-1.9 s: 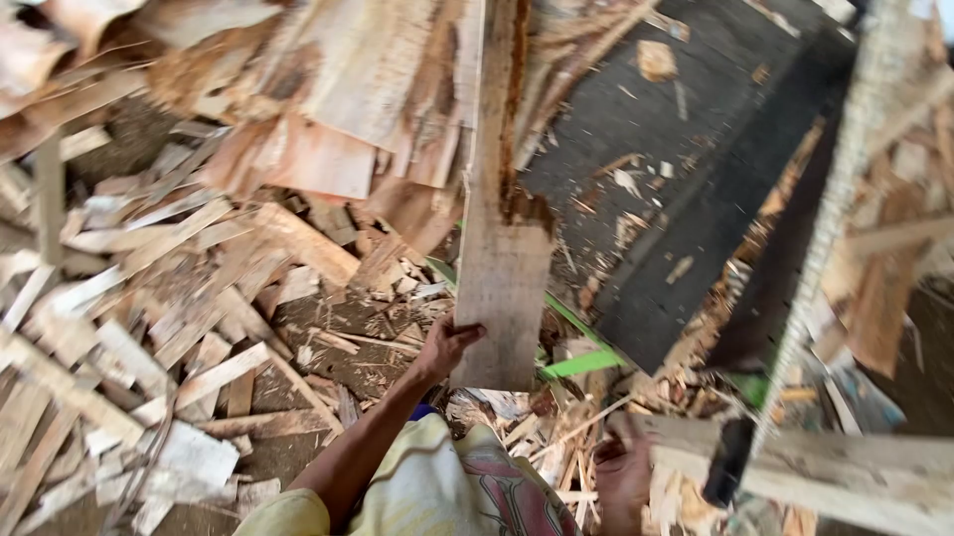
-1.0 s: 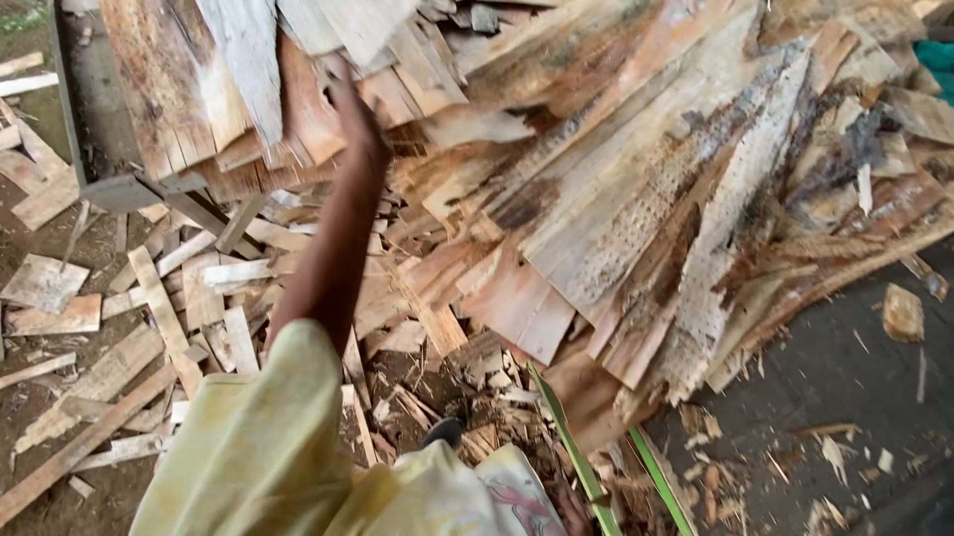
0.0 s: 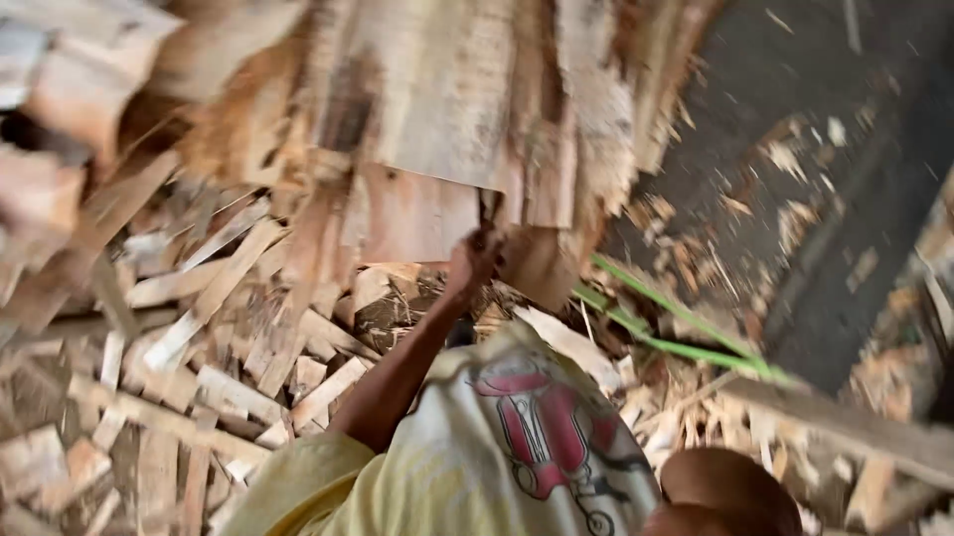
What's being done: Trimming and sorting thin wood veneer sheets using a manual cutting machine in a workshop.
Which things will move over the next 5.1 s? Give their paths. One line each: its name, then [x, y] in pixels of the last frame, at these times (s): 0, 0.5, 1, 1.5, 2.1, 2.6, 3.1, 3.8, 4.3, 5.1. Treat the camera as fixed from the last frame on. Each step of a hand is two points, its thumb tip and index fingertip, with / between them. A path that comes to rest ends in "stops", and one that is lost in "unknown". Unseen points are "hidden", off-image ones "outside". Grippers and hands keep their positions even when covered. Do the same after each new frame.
pale speckled veneer strip with a dark stain: [593, 97] [593, 97] outside outside [557, 191] [579, 306] [676, 388] [702, 362] [810, 379] [812, 354]
narrow pointed veneer scrap: hidden hidden hidden hidden hidden hidden [631, 418] [671, 433] [713, 458] [816, 516]
left hand: [506, 248]/[503, 246] [494, 221]/[495, 223] [467, 342]/[474, 334] [446, 305]/[456, 298] [519, 291]/[518, 290] [492, 290]/[499, 286] [540, 321]/[543, 317] [520, 345]/[522, 336] [587, 313]/[591, 313] [598, 335]/[601, 329]
right hand: [759, 514]/[737, 393] [576, 223]/[582, 200] [606, 138]/[603, 141] [637, 99]/[638, 108] [565, 397]/[566, 390] [589, 410]/[595, 416] [646, 453]/[656, 461] [716, 506]/[728, 501] outside/[769, 516] outside

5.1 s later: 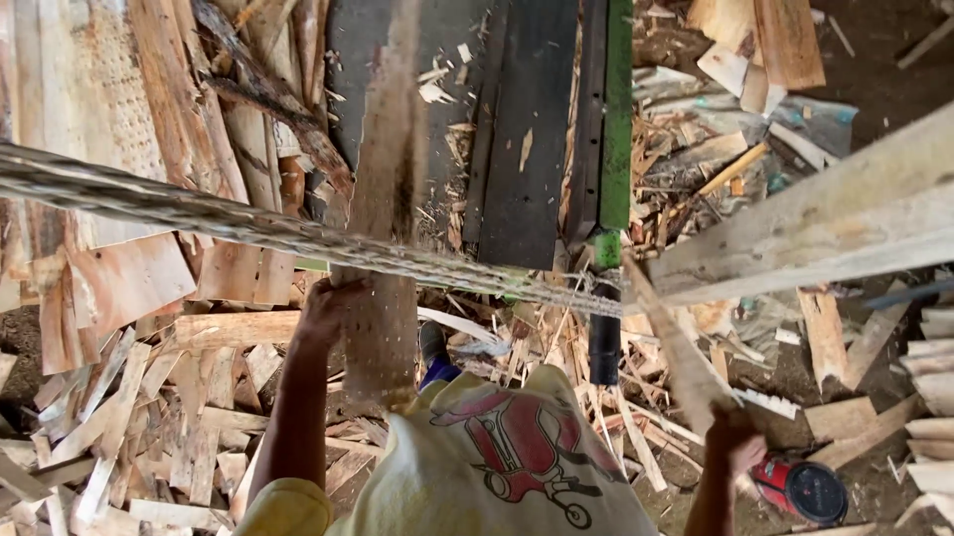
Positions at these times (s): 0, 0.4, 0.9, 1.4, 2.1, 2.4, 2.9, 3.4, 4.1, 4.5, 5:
pale speckled veneer strip with a dark stain: [385, 208] [406, 165] [498, 151] [525, 127] [538, 106] [536, 116] [488, 116] [505, 97] [537, 129] [545, 124] [547, 129]
narrow pointed veneer scrap: [683, 360] [638, 338] hidden hidden hidden hidden hidden hidden hidden hidden hidden
green cutter blade lever with black handle: [604, 119] [604, 119] [621, 101] [591, 90] [596, 85] [582, 123] [589, 95] [606, 84] [604, 91] [597, 102] [605, 95]
left hand: [363, 287]/[368, 281] [407, 251]/[405, 254] [489, 238]/[485, 225] [498, 224]/[496, 215] [515, 182]/[515, 173] [509, 187]/[510, 172] [499, 212]/[469, 177] [488, 216]/[486, 189] [507, 205]/[498, 183] [520, 208]/[510, 171] [521, 202]/[508, 165]
right hand: [700, 383]/[718, 395] [633, 370]/[633, 367] [633, 326]/[610, 288] [569, 324]/[589, 283] [580, 316]/[598, 287] [546, 331]/[570, 308] [568, 323]/[584, 300] [577, 317]/[597, 291] [580, 311]/[602, 283] [572, 318]/[600, 287] [594, 316]/[603, 289]

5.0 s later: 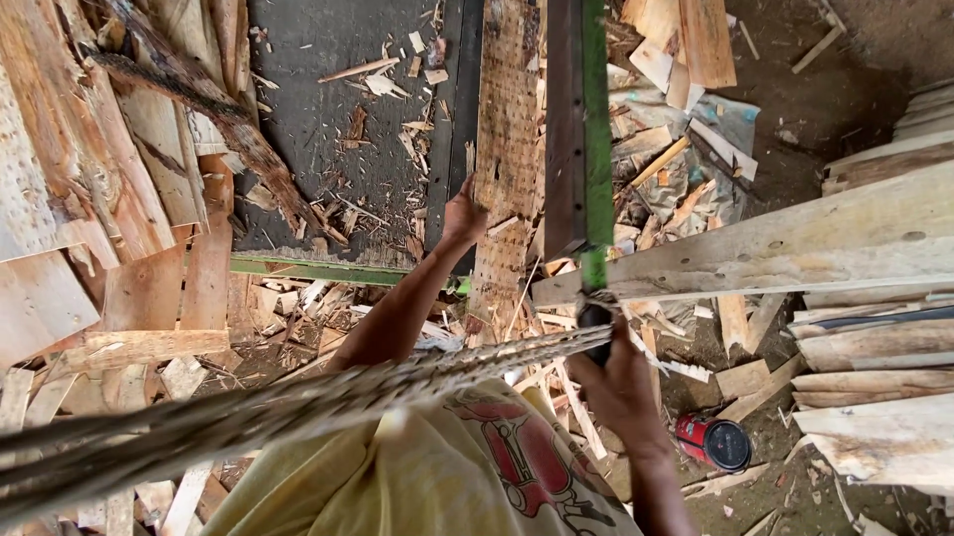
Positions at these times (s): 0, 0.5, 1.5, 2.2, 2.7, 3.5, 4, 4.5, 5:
pale speckled veneer strip with a dark stain: [508, 134] [498, 139] [427, 187] [363, 175] [374, 170] [382, 157] [379, 170] [375, 162] [360, 169]
green cutter blade lever with black handle: [580, 119] [547, 156] [555, 117] [561, 136] [574, 116] [565, 120] [563, 122] [578, 120] [541, 146]
left hand: [483, 210]/[468, 170] [472, 211]/[463, 169] [348, 246]/[348, 230] [302, 160]/[308, 140] [322, 207]/[324, 195] [357, 168]/[365, 177] [389, 189]/[382, 180] [376, 181]/[367, 179] [366, 185]/[363, 184]
right hand: [576, 349]/[582, 318] [524, 351]/[555, 322] [548, 349]/[565, 325] [536, 338]/[554, 306] [547, 342]/[569, 312] [544, 340]/[568, 315] [544, 340]/[563, 319] [595, 350]/[587, 318] [527, 339]/[547, 311]

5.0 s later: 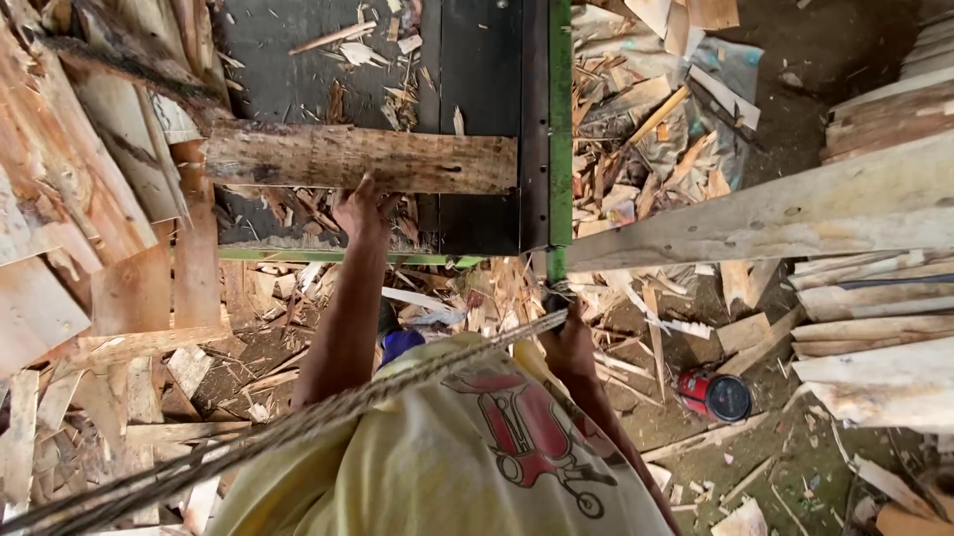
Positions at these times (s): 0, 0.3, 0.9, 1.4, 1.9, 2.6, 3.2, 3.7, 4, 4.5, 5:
pale speckled veneer strip with a dark stain: [362, 159] [356, 165] [374, 152] [381, 158] [348, 160] [390, 159] [391, 169] [390, 140] [394, 124] [429, 209] [431, 242]
green cutter blade lever with black handle: [547, 127] [578, 126] [561, 127] [558, 125] [560, 123] [562, 131] [553, 123] [589, 100] [593, 97] [587, 114] [587, 114]
left hand: [369, 176]/[366, 174] [356, 183]/[355, 183] [392, 173]/[379, 164] [395, 179]/[369, 184] [356, 179]/[354, 178] [415, 179]/[388, 172] [401, 187]/[394, 179] [417, 160]/[404, 153] [435, 159]/[421, 148] [454, 241]/[450, 232] [453, 285]/[450, 272]
right hand: [541, 325]/[560, 296] [569, 330]/[575, 311] [554, 335]/[573, 304] [551, 325]/[569, 308] [556, 337]/[570, 312] [561, 336]/[582, 305] [538, 318]/[555, 295] [565, 331]/[572, 314] [568, 330]/[584, 305] [559, 312]/[559, 289] [519, 307]/[521, 306]

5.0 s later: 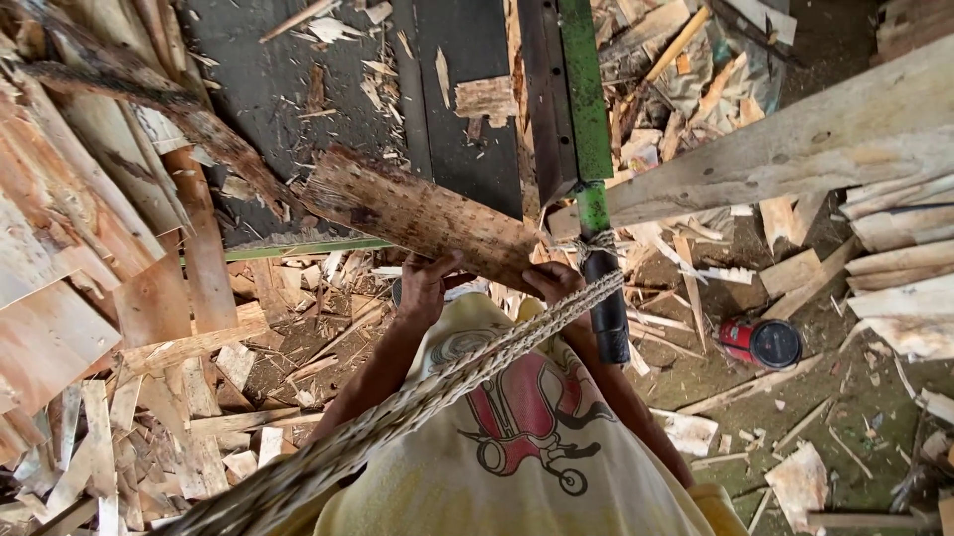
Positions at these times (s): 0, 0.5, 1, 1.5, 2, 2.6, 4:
pale speckled veneer strip with a dark stain: [425, 216] [502, 172] [460, 184] [399, 95] [414, 35] [417, 31] [398, 254]
green cutter blade lever with black handle: [563, 82] [563, 82] [563, 82] [563, 82] [541, 6] [540, 18] [498, 32]
left hand: [455, 258]/[450, 245] [456, 225]/[452, 205] [408, 170]/[418, 163] [372, 108]/[346, 105] [392, 45]/[384, 43] [399, 39]/[376, 43] [353, 239]/[360, 229]
right hand: [525, 271]/[528, 269] [554, 271]/[551, 269] [549, 267]/[551, 263] [625, 249]/[596, 230] [574, 272]/[577, 260] [569, 275]/[573, 255] [581, 304]/[581, 276]

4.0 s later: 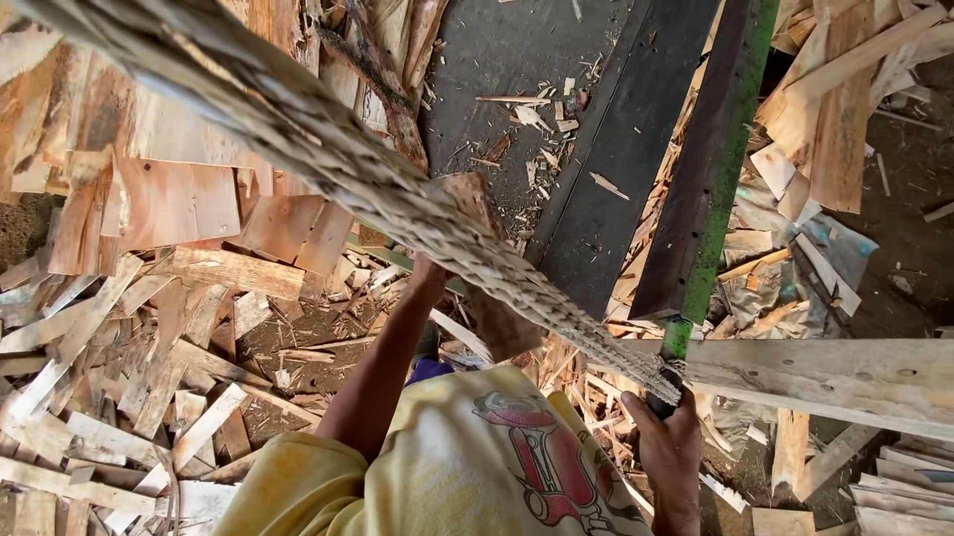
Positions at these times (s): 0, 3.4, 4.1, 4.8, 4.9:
green cutter blade lever with black handle: [708, 164] [559, 9] stops
dark forked bark strip: [385, 89] [385, 89] [404, 41] [377, 170] [429, 198]
long brown veneer sheet: hidden [285, 70] [303, 94] [320, 97] [307, 101]
left hand: [464, 242]/[469, 238] [295, 217]/[295, 216] [310, 290]/[310, 282] [313, 279]/[313, 275] [314, 275]/[320, 280]

